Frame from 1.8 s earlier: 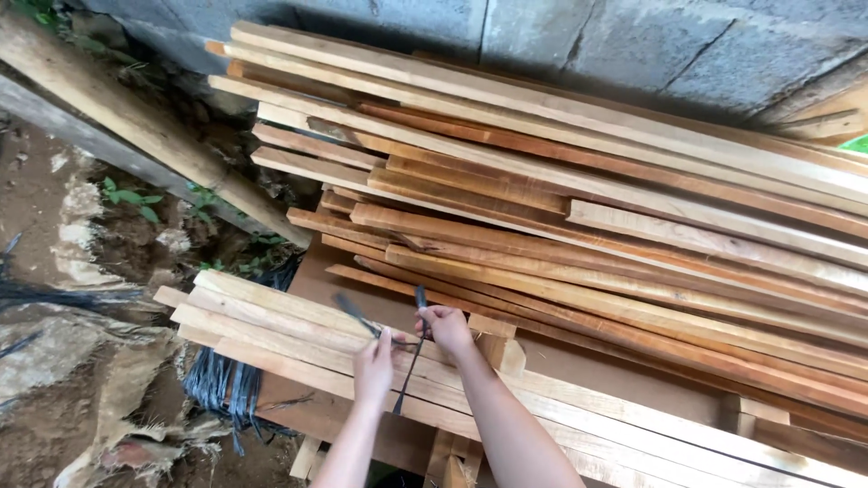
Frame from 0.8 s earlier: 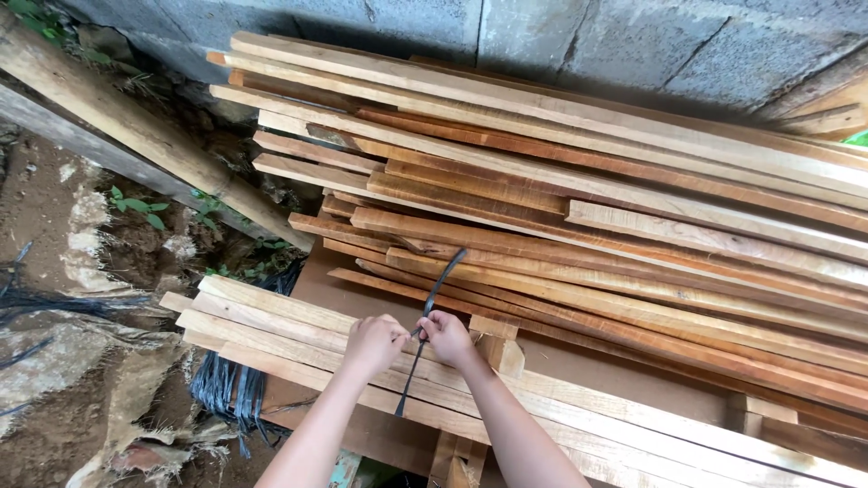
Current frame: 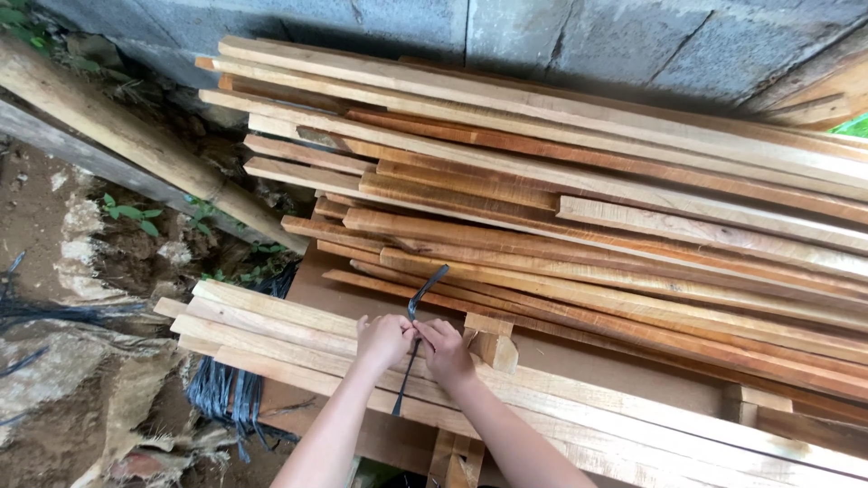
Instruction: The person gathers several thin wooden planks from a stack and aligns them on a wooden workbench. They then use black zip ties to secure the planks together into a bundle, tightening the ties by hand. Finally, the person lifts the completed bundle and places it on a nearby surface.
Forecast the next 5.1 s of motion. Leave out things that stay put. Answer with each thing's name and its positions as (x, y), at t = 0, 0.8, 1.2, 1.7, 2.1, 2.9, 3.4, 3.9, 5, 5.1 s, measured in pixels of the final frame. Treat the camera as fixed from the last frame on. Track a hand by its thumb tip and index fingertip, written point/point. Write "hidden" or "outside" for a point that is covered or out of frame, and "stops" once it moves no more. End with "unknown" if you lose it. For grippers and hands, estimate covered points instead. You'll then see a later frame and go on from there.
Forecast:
left hand: (411, 330)/(411, 336) (413, 332)/(413, 333) (410, 326)/(407, 328) (405, 321)/(399, 321) (416, 312)/(407, 309) (418, 331)/(416, 337) (392, 337)/(355, 321) (384, 377)/(385, 381) (420, 330)/(420, 326) (417, 328)/(421, 330)
right hand: (420, 335)/(415, 325) (406, 349)/(421, 343) (420, 335)/(432, 339) (428, 358)/(438, 360) (419, 316)/(414, 320) (423, 294)/(417, 305) (420, 296)/(428, 289) (389, 351)/(435, 344) (426, 303)/(419, 315) (427, 301)/(421, 314)

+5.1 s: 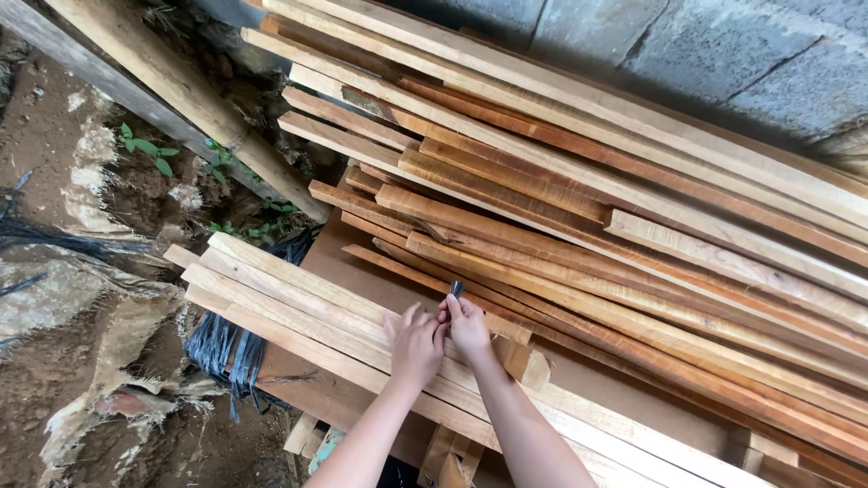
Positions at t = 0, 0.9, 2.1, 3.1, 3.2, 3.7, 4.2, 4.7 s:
black plastic tie strap: (448, 320) (439, 326) (434, 337) stops
black plastic tie strap: hidden hidden hidden hidden hidden (299, 345) (410, 376) (579, 434)
left hand: (441, 323)/(442, 325) (410, 342)/(350, 327) (406, 389)/(374, 361) (243, 377)/(245, 354) (240, 382)/(241, 358) (239, 382)/(241, 362) (263, 396)/(250, 370) (456, 429)/(452, 400)
right hand: (450, 295)/(442, 307) (429, 311)/(443, 326) (428, 383)/(437, 344) (274, 354)/(282, 348) (265, 353)/(273, 351) (293, 359)/(302, 350) (414, 392)/(422, 387) (591, 464)/(593, 454)

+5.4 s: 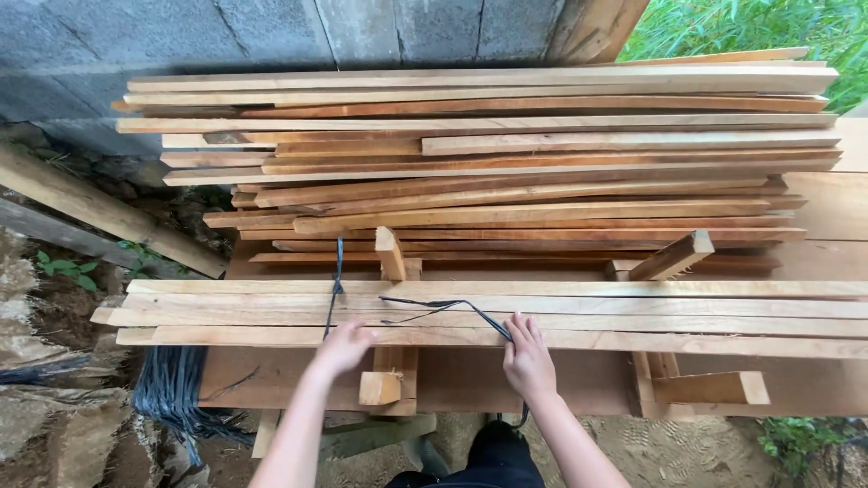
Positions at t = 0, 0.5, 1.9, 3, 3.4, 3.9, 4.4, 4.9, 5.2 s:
black plastic tie strap: (494, 324) (590, 339) (623, 312) (616, 329) (622, 302) (613, 343) (575, 370) (562, 277) (549, 283)
left hand: (377, 332)/(363, 320) (562, 364)/(550, 307) (605, 352)/(595, 282) (577, 353)/(595, 287) (574, 353)/(593, 288) (581, 353)/(596, 287) (580, 354)/(597, 289) (577, 271)/(555, 283) (576, 296)/(556, 305)
right hand: (508, 342)/(509, 320) (588, 358)/(578, 370) (617, 309)/(593, 324) (601, 337)/(601, 340) (610, 290)/(610, 287) (639, 352)/(628, 350) (577, 369)/(569, 365) (623, 343)/(583, 334) (615, 346)/(573, 338)

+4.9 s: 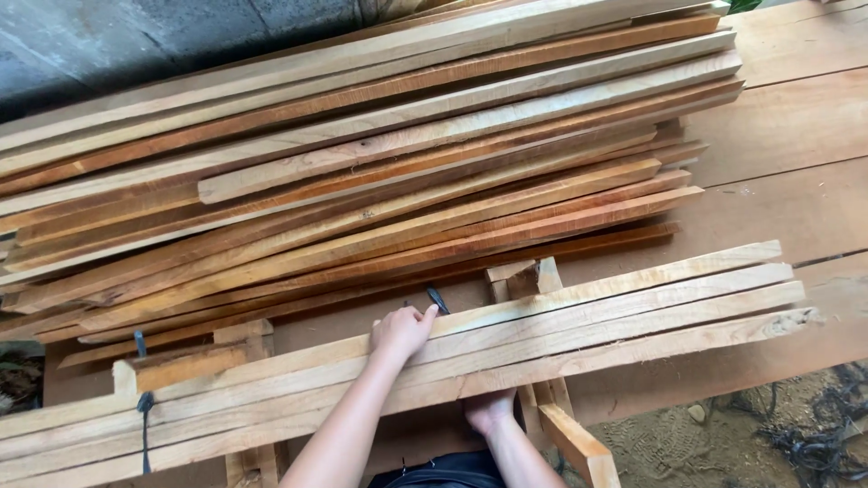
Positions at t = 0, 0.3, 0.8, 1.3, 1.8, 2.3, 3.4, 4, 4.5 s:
black plastic tie strap: (437, 300) (433, 299) (451, 297) (456, 279) (453, 312) (483, 375) (452, 309) stops
left hand: (439, 304)/(427, 312) (461, 312)/(448, 318) (469, 311)/(463, 321) (466, 285)/(457, 313) (451, 273)/(447, 295) (459, 287)/(454, 304) (463, 299)/(464, 311) (450, 314)/(453, 313) (451, 311)/(454, 312)
right hand: (513, 361)/(475, 352) (505, 366)/(466, 358) (504, 366)/(467, 360) (488, 404)/(485, 410) (462, 429)/(471, 434) (487, 359)/(463, 373) (450, 323)/(449, 319) (459, 311)/(459, 312) (466, 324)/(466, 320)

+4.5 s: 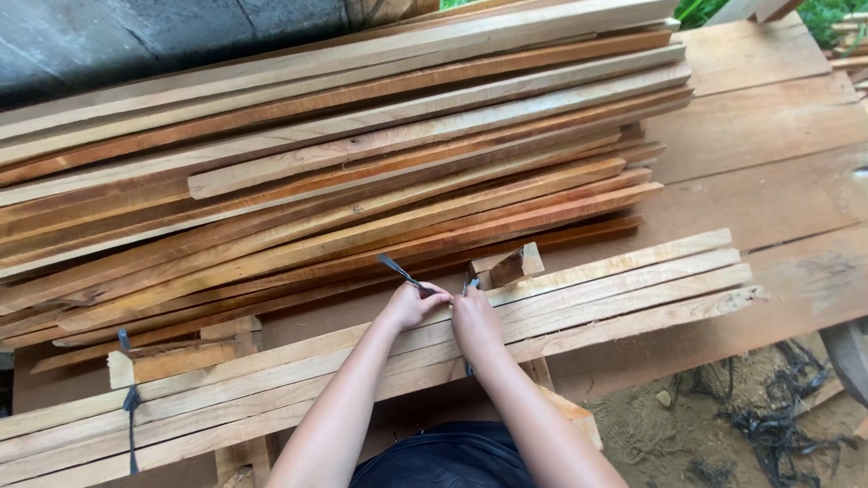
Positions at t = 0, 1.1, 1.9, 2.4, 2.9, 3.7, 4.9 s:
black plastic tie strap: (442, 296) (441, 301) (448, 312) (445, 311) (441, 307) (445, 317) (446, 313)
left hand: (443, 297)/(446, 298) (437, 285)/(442, 297) (435, 275)/(439, 281) (434, 272)/(445, 283) (436, 276)/(439, 291) (431, 279)/(438, 291) (435, 390)/(435, 317)
right hand: (459, 308)/(458, 305) (445, 309)/(451, 306) (453, 318)/(447, 318) (448, 330)/(448, 325) (442, 320)/(442, 314) (446, 335)/(445, 330) (445, 323)/(444, 318)

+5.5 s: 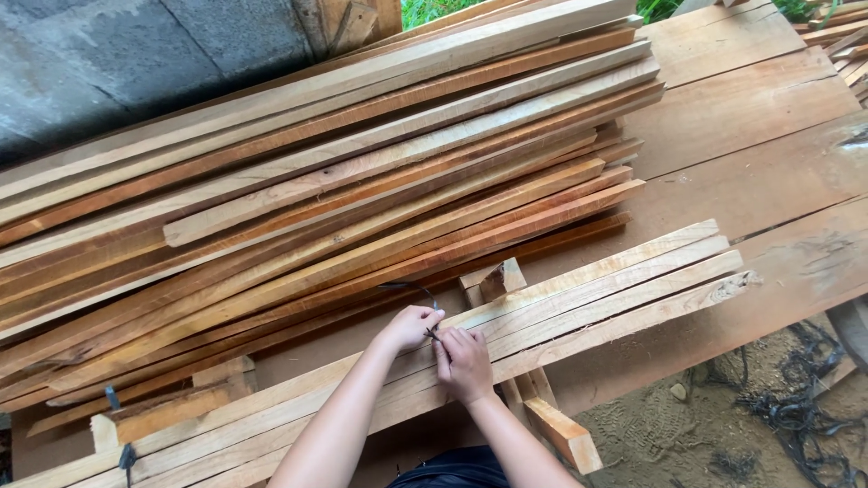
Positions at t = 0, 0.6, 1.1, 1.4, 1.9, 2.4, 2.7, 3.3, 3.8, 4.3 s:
black plastic tie strap: (434, 329) (442, 320) (444, 329) (438, 310) (434, 296) (443, 320) stops
left hand: (443, 313)/(439, 325) (438, 294)/(442, 307) (433, 294)/(438, 306) (427, 290)/(435, 299) (432, 285)/(436, 290) (423, 317)/(428, 313) (436, 312)/(440, 311) (436, 314)/(437, 315) (440, 307)/(441, 313) (442, 297)/(441, 309)
right hand: (435, 342)/(435, 337) (443, 326)/(436, 329) (445, 350)/(444, 344) (443, 310)/(436, 310) (432, 309)/(432, 305) (437, 308)/(432, 311) (439, 305)/(436, 314) (443, 315)/(444, 314) (424, 322)/(440, 336) (444, 317)/(454, 328)

